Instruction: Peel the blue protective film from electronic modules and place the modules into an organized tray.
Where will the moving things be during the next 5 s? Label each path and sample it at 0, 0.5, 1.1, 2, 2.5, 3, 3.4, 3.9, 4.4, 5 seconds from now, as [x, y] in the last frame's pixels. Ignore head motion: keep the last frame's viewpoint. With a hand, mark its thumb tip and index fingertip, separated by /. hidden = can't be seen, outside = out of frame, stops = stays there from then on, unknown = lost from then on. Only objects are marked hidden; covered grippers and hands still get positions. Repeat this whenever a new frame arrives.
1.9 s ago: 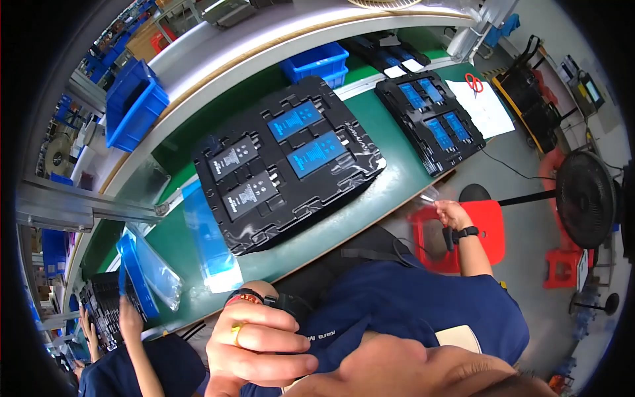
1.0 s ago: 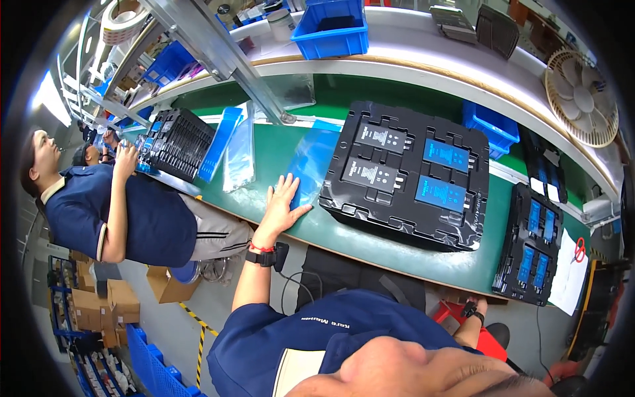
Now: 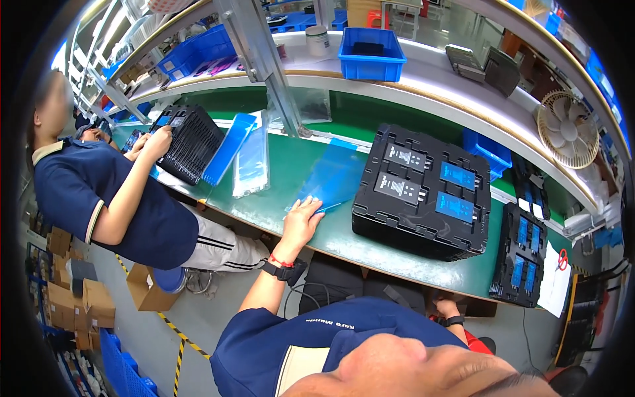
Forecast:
clear backing sheet for blue films: [331, 179] [338, 174] [434, 124] [394, 138] [338, 97] [340, 103] [340, 102] [347, 107] [369, 132] [330, 112]
blue protective film piece: hidden hidden hidden hidden hidden hidden hidden hidden [384, 137] [418, 173]
left hand: [323, 216]/[319, 203] [321, 171]/[324, 160] [383, 146]/[375, 101] [395, 159]/[399, 150] [328, 105]/[330, 88] [332, 107]/[332, 87] [333, 107]/[333, 88] [341, 112]/[339, 85] [374, 139]/[378, 97] [322, 104]/[323, 96]
right hand: [433, 302]/[436, 300] [438, 301]/[434, 269] [447, 163]/[456, 146] [438, 167]/[442, 160] [427, 149]/[434, 154] [426, 153]/[432, 157] [425, 155]/[431, 158] [421, 165]/[429, 161] [404, 150]/[408, 137] [435, 170]/[442, 174]

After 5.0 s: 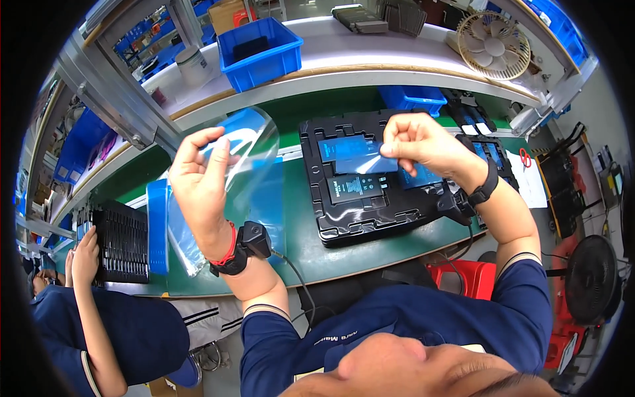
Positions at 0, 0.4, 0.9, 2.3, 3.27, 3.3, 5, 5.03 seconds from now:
clear backing sheet for blue films: [243, 154] [254, 152] [259, 151] [303, 110] [313, 104] stops
blue protective film piece: [365, 162] [355, 186] stops
left hand: [225, 141]/[222, 130] [229, 141]/[221, 122] [239, 142]/[231, 122] [330, 161]/[318, 142] [331, 158]/[319, 138] [331, 159]/[319, 139] [315, 145]/[312, 127] [316, 146]/[312, 127]
right hand: [383, 151]/[391, 150] [370, 175]/[375, 173] [370, 177]/[376, 175] [363, 150]/[352, 131] [360, 146]/[360, 139] [359, 148]/[359, 139] [356, 137]/[363, 138] [355, 137]/[363, 138]

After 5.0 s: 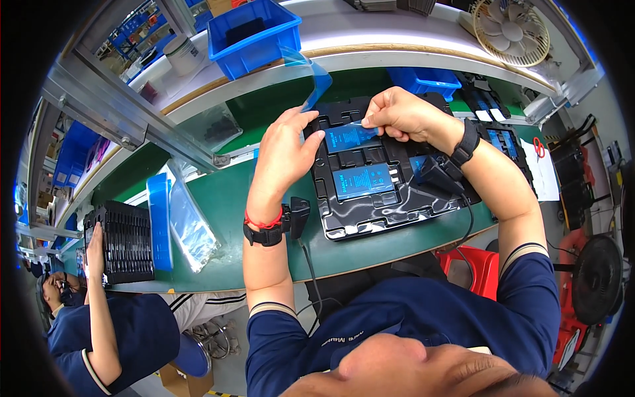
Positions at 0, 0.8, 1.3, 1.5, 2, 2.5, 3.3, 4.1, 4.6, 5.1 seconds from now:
black plastic module tray: [390, 157] [392, 155] [395, 149] [384, 155] [515, 141] [505, 166] [513, 155] stops
clear backing sheet for blue films: [316, 85] [310, 80] [299, 87] [285, 85] [263, 97] [272, 92] [254, 91] [243, 94] stops
blue protective film piece: [351, 136] [351, 135] [349, 134] [334, 136] [504, 107] [505, 142] stops
blue protective film piece: [362, 181] [361, 180] [365, 181] [357, 188] [486, 119] [489, 144] hidden hidden hidden hidden
left hand: [320, 133]/[315, 113] [317, 129]/[308, 111] [309, 128]/[300, 110] [292, 126]/[286, 108] [255, 115]/[241, 83] [266, 117]/[239, 79] [245, 121]/[217, 88] [241, 123]/[213, 92] stops
right hand: [363, 123]/[371, 124] [460, 147]/[464, 131] [469, 145]/[461, 132] [463, 143]/[450, 132] [543, 191]/[542, 178] [516, 207]/[526, 212] [514, 163]/[527, 153] [424, 134]/[428, 125] [436, 153]/[438, 144] [446, 170]/[453, 162]

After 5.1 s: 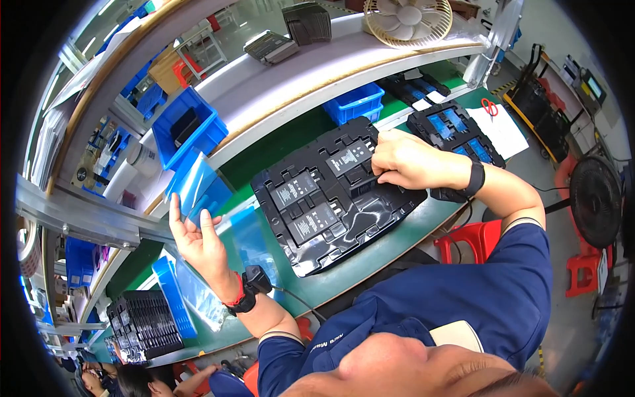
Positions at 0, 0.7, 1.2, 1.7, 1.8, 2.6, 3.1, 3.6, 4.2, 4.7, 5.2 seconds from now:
clear backing sheet for blue films: [196, 187] [198, 187] [198, 188] [201, 191] [201, 190] [201, 189] [253, 211] [248, 200] [230, 208] [233, 211] [237, 211]
blue protective film piece: hidden hidden hidden hidden hidden hidden [260, 204] [283, 167] [348, 157] stops
left hand: [204, 212]/[174, 195] [205, 213]/[175, 196] [208, 212]/[178, 193] [208, 212]/[179, 193] [208, 212]/[179, 193] [209, 211]/[179, 191] [257, 214]/[228, 179] [248, 214]/[252, 206] [214, 214]/[210, 205] [215, 214]/[212, 204] [218, 212]/[209, 197]
right hand: [385, 183]/[387, 174] [329, 189]/[321, 177] [296, 187]/[291, 180] [312, 202]/[313, 194] [325, 210]/[321, 199] [339, 224]/[338, 217] [282, 197]/[268, 179] [310, 155]/[312, 151] [353, 144]/[360, 142] unknown

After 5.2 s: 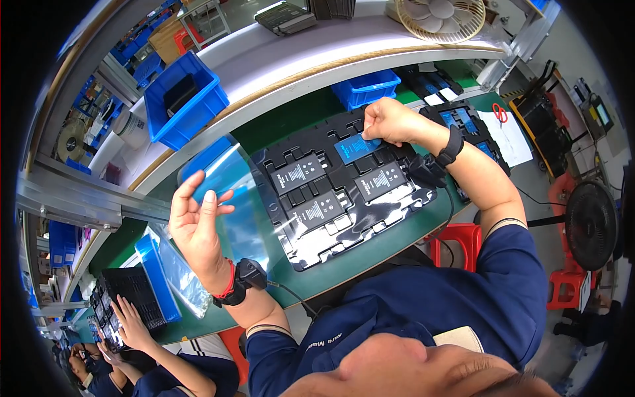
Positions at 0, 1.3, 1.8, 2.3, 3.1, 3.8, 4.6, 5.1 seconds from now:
clear backing sheet for blue films: [232, 194] [235, 196] [239, 197] [242, 198] [265, 218] [204, 231] [195, 214] [209, 207]
blue protective film piece: hidden [383, 182] [382, 182] [381, 182] [367, 189] stops
blue protective film piece: hidden hidden hidden hidden [258, 178] [293, 146] [303, 168] [301, 170]
left hand: [211, 193]/[201, 176] [216, 204]/[208, 186] [220, 202]/[212, 183] [224, 202]/[215, 182] [253, 207]/[221, 162] [171, 220]/[166, 206] [177, 218]/[168, 201] [191, 208]/[167, 183]
right hand: [364, 138]/[371, 134] [392, 166]/[400, 166] [392, 167]/[397, 166] [390, 168]/[395, 168] [288, 181]/[272, 152] [303, 137]/[313, 139] [309, 155]/[318, 154] [311, 161]/[318, 153]

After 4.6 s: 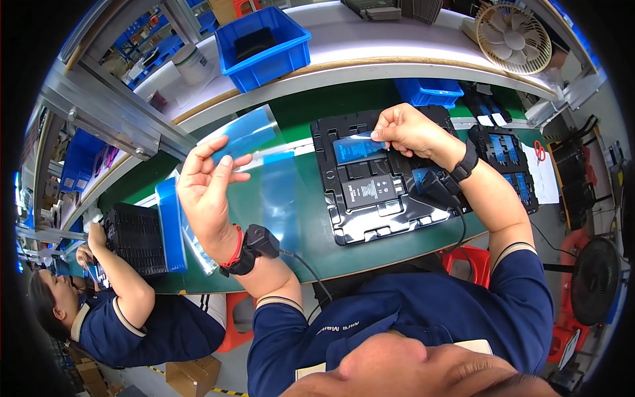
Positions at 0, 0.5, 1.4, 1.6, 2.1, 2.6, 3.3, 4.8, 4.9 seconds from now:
clear backing sheet for blue films: [248, 159] [267, 155] [332, 179] [340, 191] [324, 215] [322, 212] [296, 233] [307, 223] [315, 214]
blue protective film piece: hidden hidden [332, 149] [335, 149] [374, 107] [361, 146] [378, 187] [361, 206] [361, 206]
left hand: [228, 157]/[222, 138] [248, 150]/[228, 119] [337, 161]/[317, 109] [336, 161]/[315, 109] [312, 147]/[306, 112] [322, 142]/[339, 142] [282, 144]/[278, 117] [310, 145]/[306, 119] [315, 142]/[313, 118]
right hand: [372, 136]/[380, 138] [370, 143]/[379, 137] [349, 158]/[343, 144] [350, 157]/[344, 144] [375, 100]/[374, 106] [357, 150]/[358, 125] [392, 173]/[400, 176] [446, 156]/[454, 139] [462, 150]/[469, 140]

